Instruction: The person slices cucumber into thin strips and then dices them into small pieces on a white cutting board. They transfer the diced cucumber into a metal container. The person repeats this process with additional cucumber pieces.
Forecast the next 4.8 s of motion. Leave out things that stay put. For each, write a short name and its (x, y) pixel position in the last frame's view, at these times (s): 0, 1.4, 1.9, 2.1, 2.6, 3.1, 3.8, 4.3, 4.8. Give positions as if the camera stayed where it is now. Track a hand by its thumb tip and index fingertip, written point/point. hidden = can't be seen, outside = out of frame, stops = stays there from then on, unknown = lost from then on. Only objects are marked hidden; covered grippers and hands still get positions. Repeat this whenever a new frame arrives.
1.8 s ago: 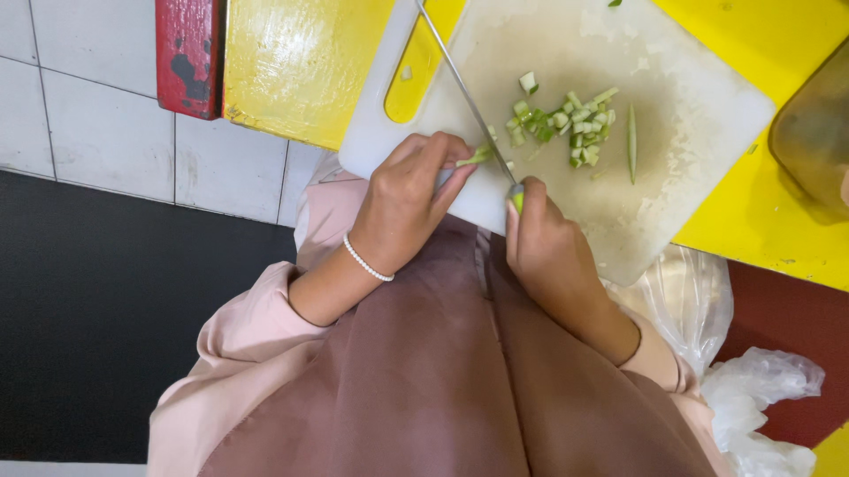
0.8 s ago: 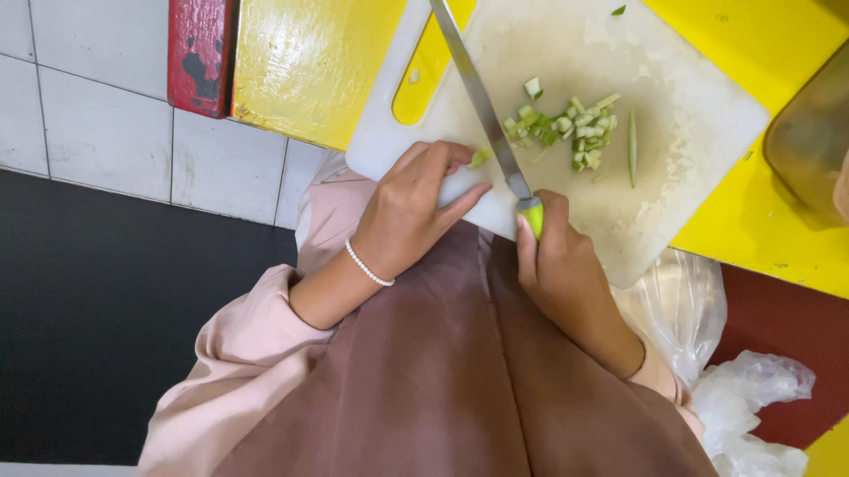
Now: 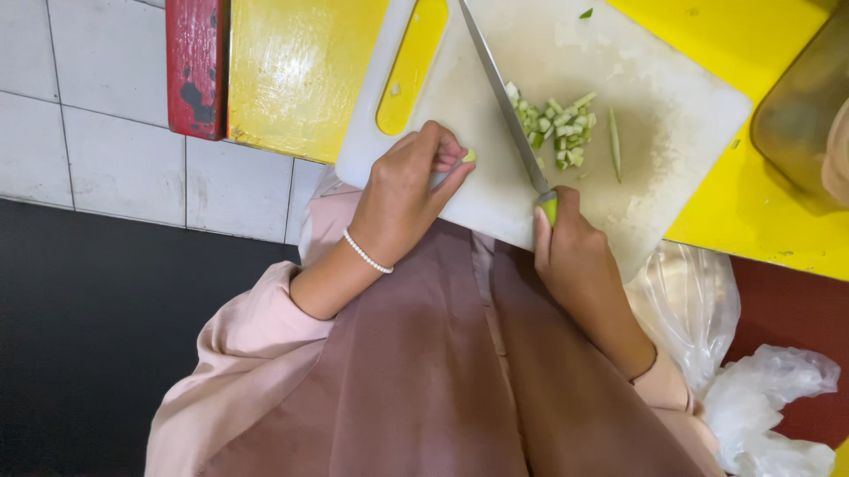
knife with green handle: (515, 126) (730, 189) (741, 181) (748, 185) (689, 169) (547, 162) (504, 118) (480, 118) (477, 118)
short cucumber piece: (468, 155) (533, 122) stops
single thin cucumber strip: (616, 143) hidden hidden (625, 174) (637, 208) (497, 108) (484, 118) (463, 125) (459, 131)
left hand: (471, 166)/(453, 158) (610, 149)/(607, 178) (654, 183)/(645, 194) (618, 156)/(607, 169) (633, 198)/(622, 211) (486, 120)/(482, 119) (487, 125)/(480, 124) (452, 140)/(445, 139) (450, 139)/(445, 140)
right hand: (541, 213)/(552, 198) (691, 269)/(694, 280) (707, 267)/(702, 265) (715, 267)/(707, 264) (665, 258)/(669, 252) (568, 251)/(581, 234) (530, 199)/(540, 184) (510, 195)/(520, 180) (509, 196)/(520, 179)

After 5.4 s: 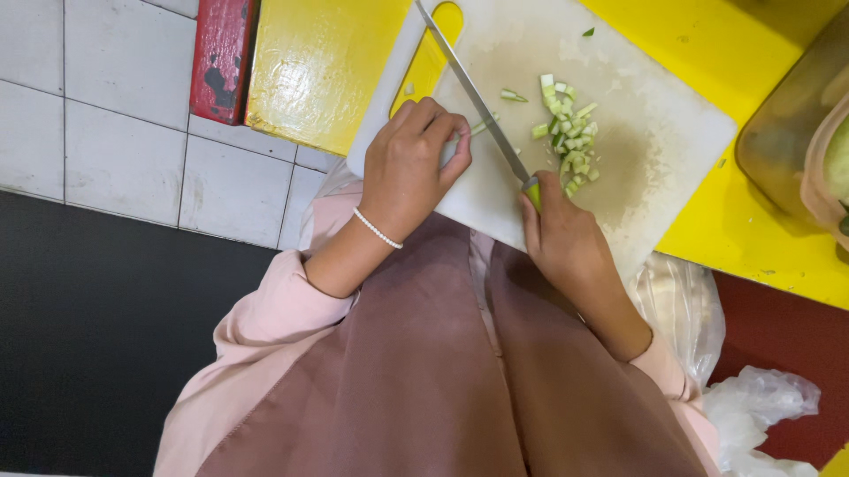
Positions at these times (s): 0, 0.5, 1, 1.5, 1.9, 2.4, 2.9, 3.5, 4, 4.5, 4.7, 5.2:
knife with green handle: (492, 125) (515, 140) (516, 151) (514, 159) (504, 164) (490, 149) (485, 165) (477, 143) (475, 166) (452, 146) (487, 146) (599, 170)
single thin cucumber strip: (475, 130) (483, 132) (479, 145) (487, 157) (484, 154) (480, 154) (467, 151) (465, 157) (459, 158) (455, 138) hidden hidden
pile of diced cucumber: (572, 133) (572, 133) (572, 133) (572, 133) (572, 133) (572, 133) (572, 133) (572, 133) (572, 133) (572, 133) (572, 133) (617, 132)
left hand: (463, 138)/(460, 136) (476, 136)/(473, 132) (481, 154)/(479, 132) (482, 160)/(478, 158) (481, 156)/(476, 156) (480, 153)/(473, 153) (462, 163)/(461, 142) (460, 170)/(456, 146) (449, 161)/(437, 150) (451, 161)/(431, 161) (460, 154)/(445, 152) (554, 141)/(564, 130)
right hand: (524, 202)/(534, 183) (540, 221)/(551, 206) (539, 231)/(551, 215) (535, 237)/(547, 223) (530, 242)/(541, 225) (523, 217)/(532, 200) (517, 237)/(526, 218) (511, 217)/(521, 199) (509, 241)/(518, 222) (488, 211)/(498, 190) (515, 218)/(524, 203) (594, 248)/(605, 244)

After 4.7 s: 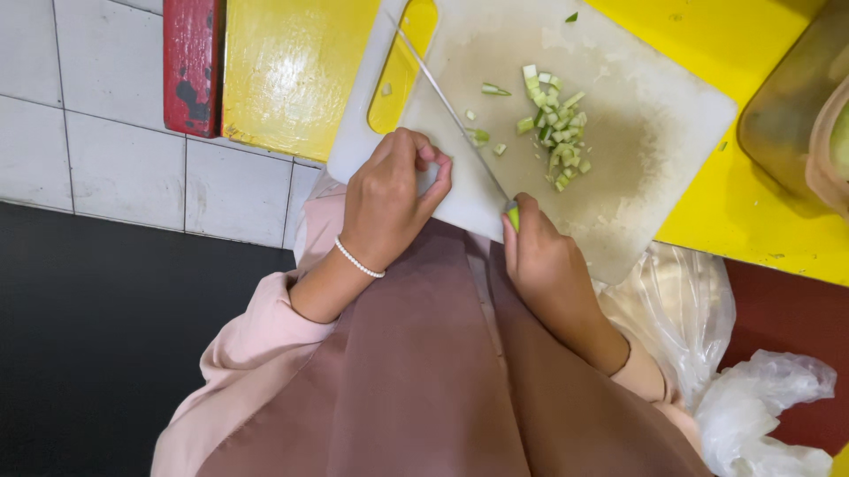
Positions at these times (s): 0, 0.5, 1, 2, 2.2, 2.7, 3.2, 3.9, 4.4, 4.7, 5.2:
knife with green handle: (474, 147) (592, 165) (609, 162) (692, 198) (641, 219) (665, 203) (670, 194) (685, 176) (669, 179) (715, 152) (713, 136)
pile of diced cucumber: (558, 127) (609, 125) (627, 123) (608, 121) stops
bunch of cucumber strips: hidden hidden hidden hidden hidden hidden hidden outside outside outside (530, 64)
left hand: (444, 159)/(426, 159) (539, 141)/(548, 129) (471, 90)/(486, 72) outside outside outside outside outside outside outside (502, 103)/(528, 45)
right hand: (505, 220)/(515, 203) (589, 246)/(601, 240) (609, 240)/(616, 233) (687, 251)/(652, 239) (665, 255)/(635, 226) (691, 242)/(657, 230) (701, 234)/(663, 228) (704, 223)/(674, 195) (691, 230)/(658, 208) (708, 219)/(679, 209) (701, 210)/(663, 200)

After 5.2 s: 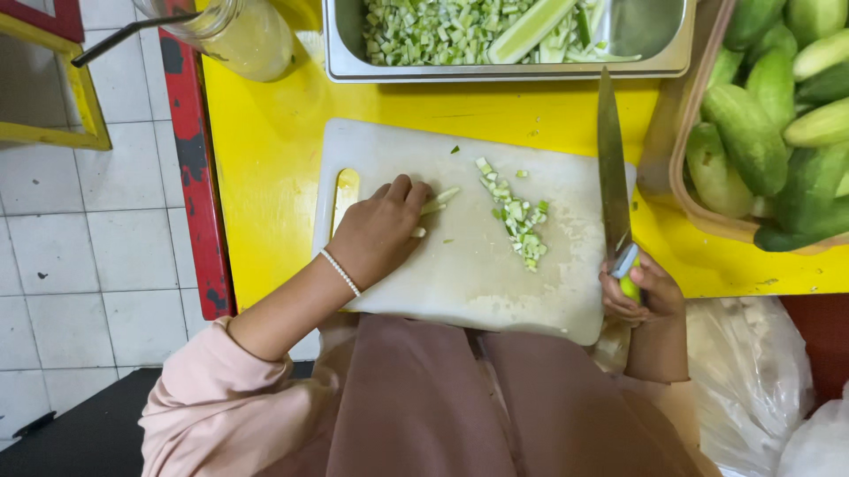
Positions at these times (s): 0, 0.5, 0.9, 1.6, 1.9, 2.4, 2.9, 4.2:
knife with green handle: (616, 205) (602, 212) (598, 227) (604, 237) (597, 239) (596, 244) (595, 240) (598, 226)
bunch of cucumber strips: (431, 205) (406, 229) stops
bunch of cucumber strips: hidden hidden hidden (623, 82) (646, 16) (602, 44) (608, 67) outside
left hand: (416, 240)/(421, 197) (452, 175)/(476, 143) outside/(589, 4) (589, 63)/(597, 73) outside/(611, 15) (562, 32)/(574, 20) (583, 38)/(584, 52) outside
right hand: (633, 271)/(596, 269) (625, 268)/(595, 239) (627, 277)/(601, 266) (631, 281)/(602, 251) (632, 280)/(601, 266) (628, 284)/(605, 280) (628, 286)/(603, 281) (627, 277)/(605, 267)

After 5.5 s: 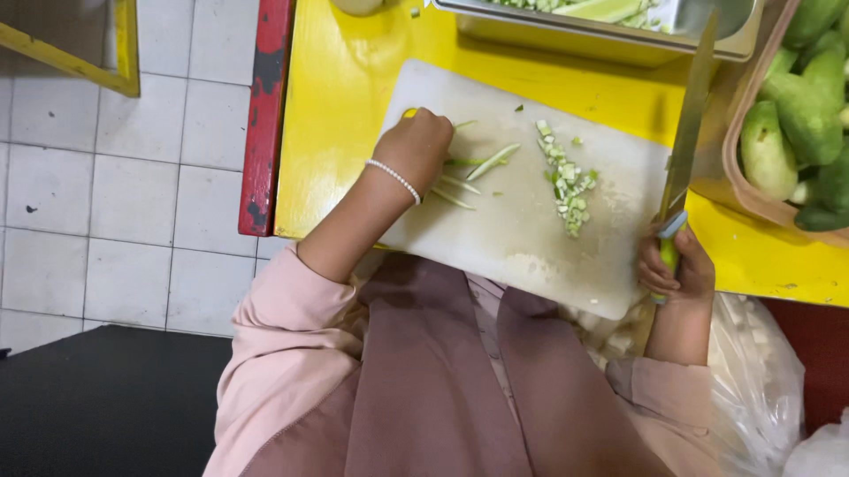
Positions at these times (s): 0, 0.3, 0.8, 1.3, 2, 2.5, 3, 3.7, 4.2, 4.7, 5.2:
knife with green handle: (682, 162) (679, 161) (677, 159) (675, 165) (679, 166) (678, 167) (676, 167) (680, 176) (685, 177) (684, 178) (668, 191)
bunch of cucumber strips: (451, 129) (461, 125) (495, 144) (470, 137) (478, 124) (482, 126) (487, 140) (496, 221) (474, 223) (476, 224) (500, 218)
left hand: (421, 147)/(434, 144) (420, 145)/(432, 146) (455, 131)/(465, 138) (448, 142)/(455, 135) (481, 130)/(477, 113) (464, 132)/(475, 126) (468, 141)/(458, 139) (487, 215)/(498, 204) (460, 221)/(466, 206) (476, 222)/(487, 217) (511, 221)/(503, 215)

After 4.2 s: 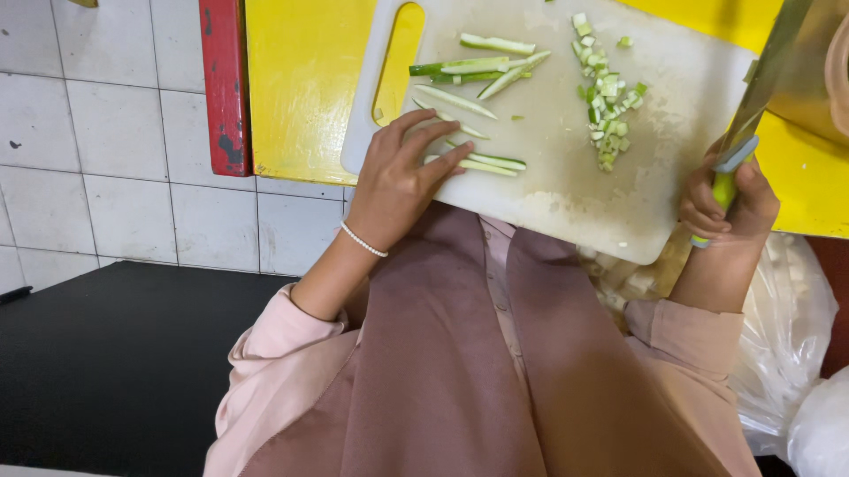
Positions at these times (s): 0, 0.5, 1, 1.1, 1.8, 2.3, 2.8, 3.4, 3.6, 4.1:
knife with green handle: (756, 95) (754, 96) (733, 115) (684, 142) (577, 218) (593, 200) (568, 229) (572, 236) (560, 232) (563, 237)
bunch of cucumber strips: (480, 162) (483, 163) (513, 155) (512, 153) (510, 153) (504, 156) (499, 157) (494, 160) (486, 165) (479, 168)
left hand: (464, 159)/(471, 142) (483, 161)/(497, 155) (526, 159)/(516, 151) (529, 157)/(514, 149) (520, 156)/(516, 147) (517, 157)/(513, 147) (508, 159)/(509, 148) (507, 162)/(497, 147) (499, 163)/(494, 160) (497, 163)/(490, 158)
right hand: (742, 174)/(712, 158) (742, 174)/(714, 158) (728, 194)/(708, 160) (693, 220)/(694, 211) (604, 298)/(598, 254) (622, 277)/(606, 238) (589, 298)/(584, 256) (595, 313)/(591, 272) (591, 318)/(581, 264) (585, 308)/(581, 271)

